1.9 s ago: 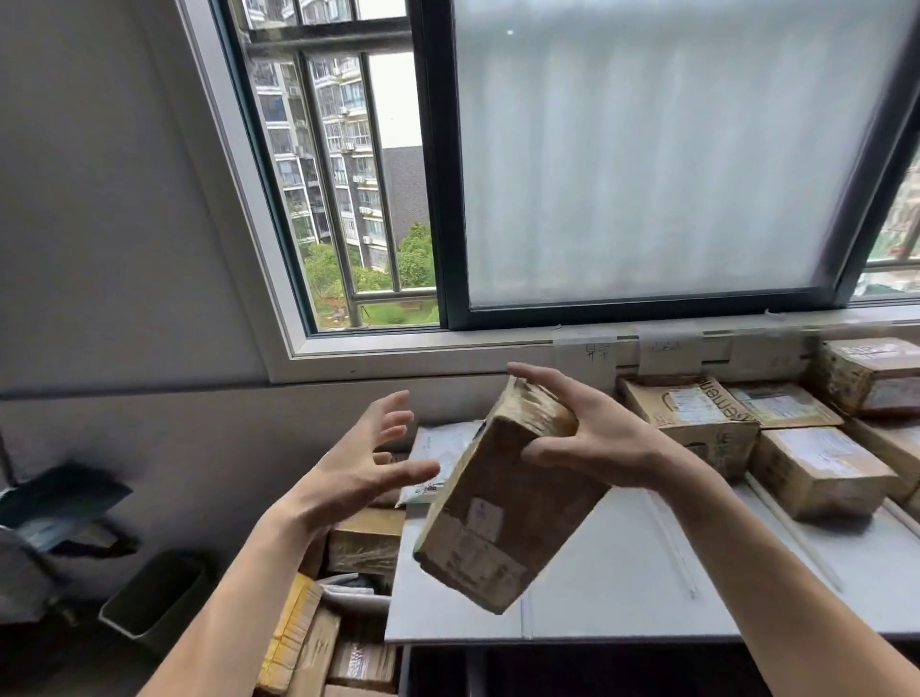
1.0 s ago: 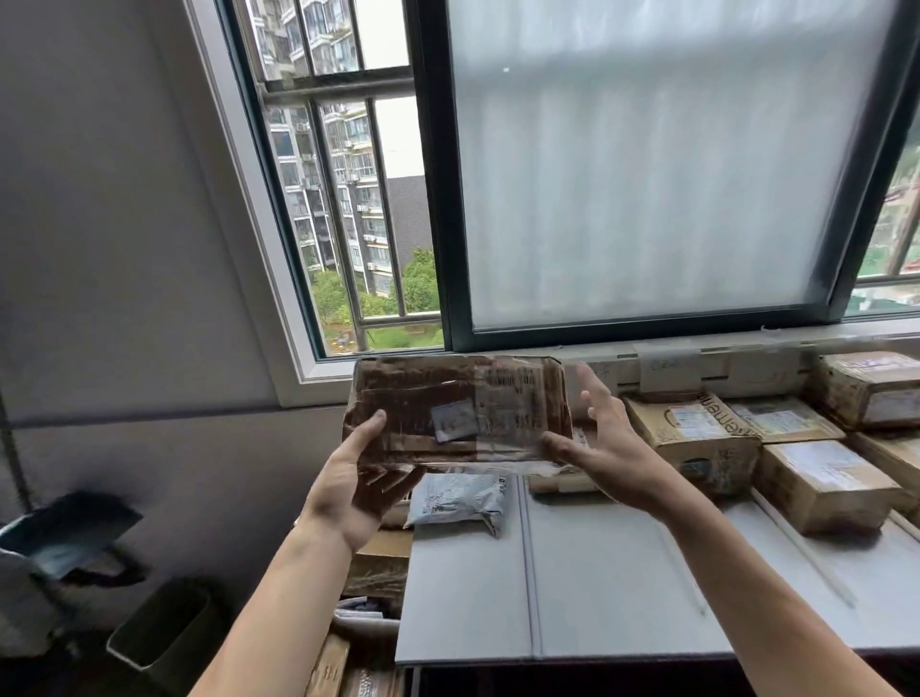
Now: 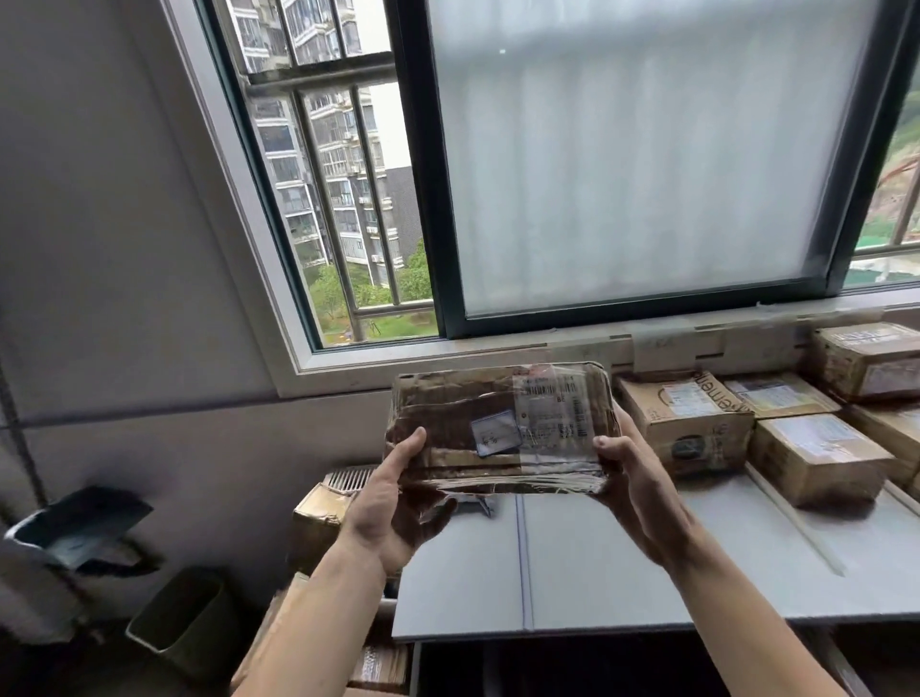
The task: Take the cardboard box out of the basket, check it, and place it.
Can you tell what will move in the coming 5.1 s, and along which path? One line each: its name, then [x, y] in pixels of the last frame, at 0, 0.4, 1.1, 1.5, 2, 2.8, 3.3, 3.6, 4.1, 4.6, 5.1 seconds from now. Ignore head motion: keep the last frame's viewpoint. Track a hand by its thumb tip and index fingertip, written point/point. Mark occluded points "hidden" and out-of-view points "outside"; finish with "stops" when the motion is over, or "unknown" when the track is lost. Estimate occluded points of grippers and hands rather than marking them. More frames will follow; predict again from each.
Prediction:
cardboard box wrapped in clear tape: [503, 428] [572, 507] [596, 457] [597, 505] [581, 498] [579, 489] [599, 483] stops
crumpled box with yellow tape: [280, 611] [280, 611] [280, 611] [280, 611] [280, 611] [280, 611] [280, 611] [280, 611] [280, 611] [283, 630] [294, 643]
left hand: [431, 436]/[446, 453] [518, 493]/[512, 517] [552, 441]/[553, 463] [547, 484]/[536, 534] [543, 481]/[525, 505] [543, 470]/[521, 493] [513, 488]/[499, 500] [425, 556]/[412, 562] [321, 625]/[311, 629] [283, 635]/[234, 651] [283, 653]/[243, 658]
right hand: [593, 446]/[580, 390] [660, 533]/[649, 488] [664, 457]/[659, 430] [646, 479]/[643, 462] [622, 475]/[625, 473] [614, 462]/[622, 463] [550, 488]/[550, 486] [448, 557]/[447, 553] [356, 603]/[360, 596] [289, 626]/[313, 610] [303, 652]/[330, 635]

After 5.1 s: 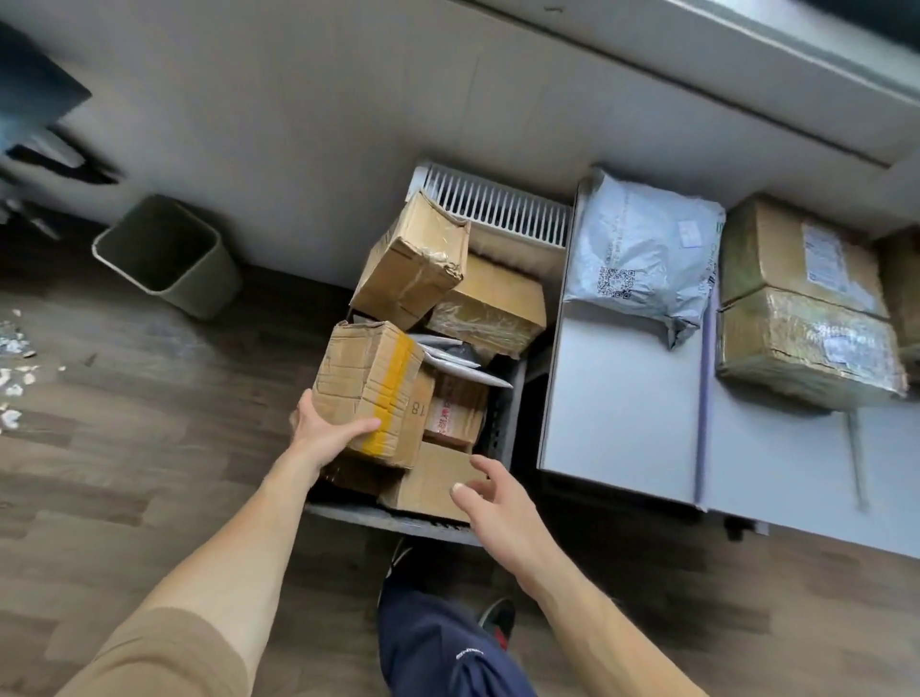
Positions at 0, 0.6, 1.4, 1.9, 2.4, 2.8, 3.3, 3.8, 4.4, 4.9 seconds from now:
crumpled box with yellow tape: [367, 385] [413, 359] outside outside outside outside outside [919, 371] [899, 243] [846, 226]
left hand: [379, 421]/[309, 392] [412, 398]/[398, 381] outside outside outside outside outside/[904, 297] outside/[912, 369] outside/[875, 236] [869, 207]/[808, 213]
right hand: [455, 482]/[470, 449] [507, 432]/[522, 402] outside outside outside outside outside outside outside outside

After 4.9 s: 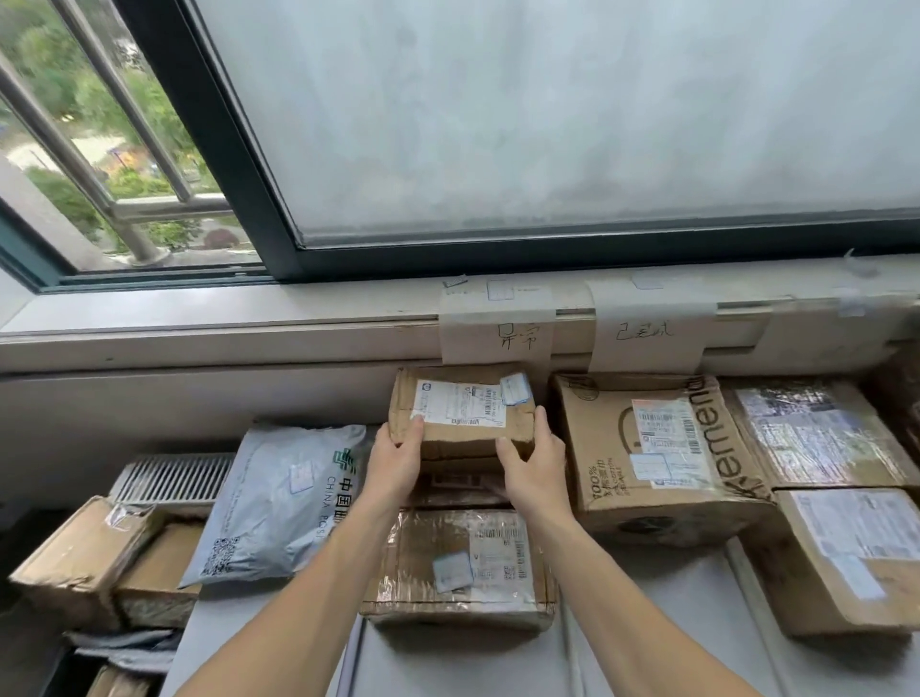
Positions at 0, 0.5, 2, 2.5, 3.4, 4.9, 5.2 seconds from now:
creased cardboard box with white label: [83, 563] [83, 563] [96, 555] [123, 557] outside outside outside
left hand: [416, 414]/[403, 422] [409, 411]/[376, 413] [70, 600]/[51, 551] [107, 607]/[67, 568] outside unknown
right hand: [502, 435]/[543, 402] [503, 434]/[551, 406] outside outside outside/[56, 616] unknown

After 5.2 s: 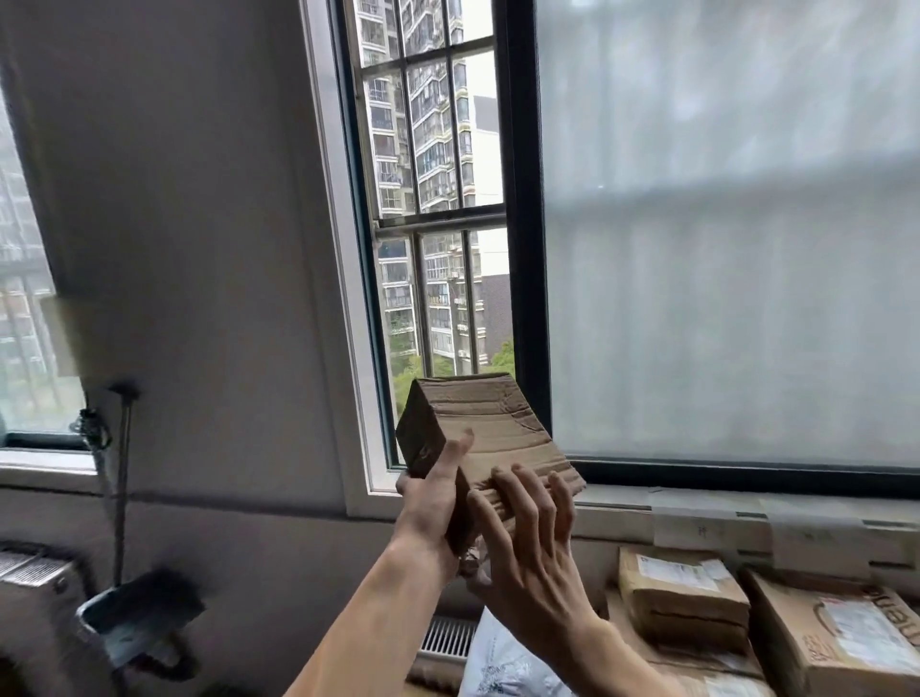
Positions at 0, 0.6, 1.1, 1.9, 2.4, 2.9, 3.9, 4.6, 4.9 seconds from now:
creased cardboard box with white label: [482, 453] [476, 479] [471, 504] [489, 522] [550, 408] [622, 402] outside hidden hidden

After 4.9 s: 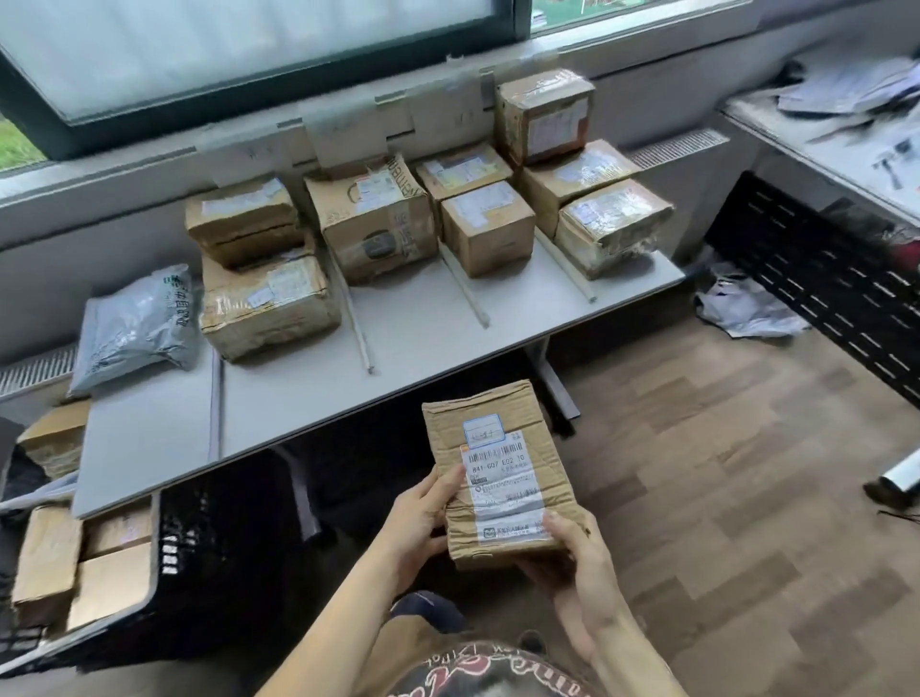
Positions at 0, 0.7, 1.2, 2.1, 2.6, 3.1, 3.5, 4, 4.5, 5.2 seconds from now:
creased cardboard box with white label: [503, 474] [567, 338] [569, 305] [528, 272] [527, 274] [523, 261] [524, 263] [524, 263] hidden hidden
left hand: [467, 467]/[476, 466] [542, 310]/[546, 326] [554, 267]/[555, 270] [491, 259]/[496, 256] [486, 264]/[495, 263] [487, 259]/[488, 255] [469, 354]/[456, 357] [349, 530]/[343, 529] outside outside
right hand: [540, 522]/[541, 509] [603, 344]/[600, 352] [599, 254]/[590, 258] [557, 260]/[566, 266] [548, 260]/[557, 269] [552, 253]/[570, 258] [545, 313]/[540, 322] [412, 443]/[410, 451] [130, 683]/[138, 691] outside

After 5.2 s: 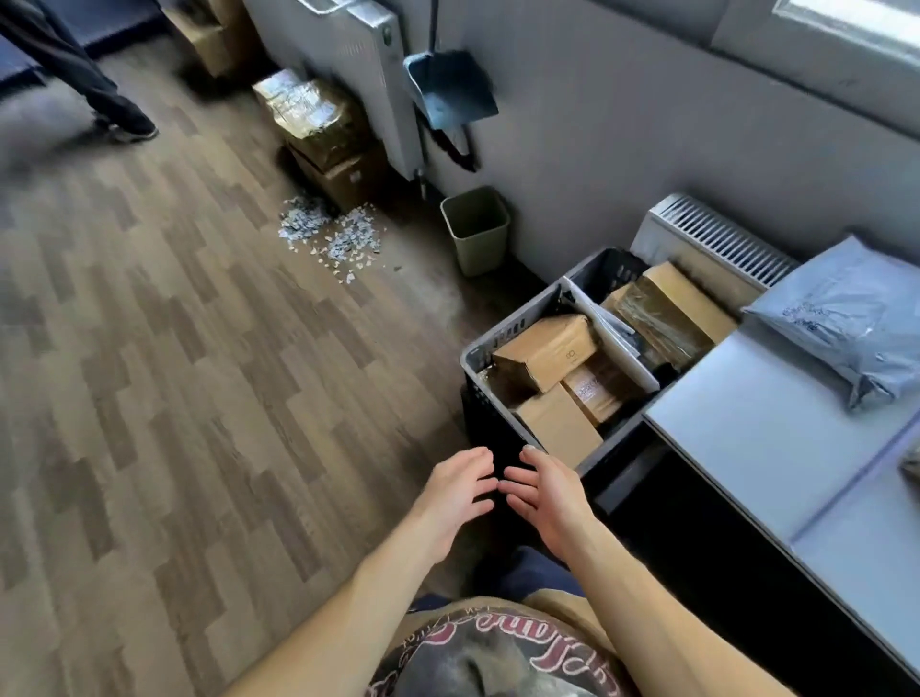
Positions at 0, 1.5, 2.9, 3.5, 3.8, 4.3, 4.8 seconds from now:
flat brown cardboard box: [545, 352] [548, 342] [694, 328] [732, 289] [794, 305] [803, 345] [759, 304]
left hand: [490, 455]/[487, 446] [490, 300]/[489, 313] [678, 268]/[677, 283] [745, 208]/[724, 277] [761, 199]/[720, 236] [813, 196]/[809, 266] [713, 201]/[739, 272]
right hand: [523, 450]/[517, 452] [539, 337]/[577, 348] [760, 366]/[794, 353] [655, 345]/[730, 281] [753, 361]/outside outside [898, 346]/outside

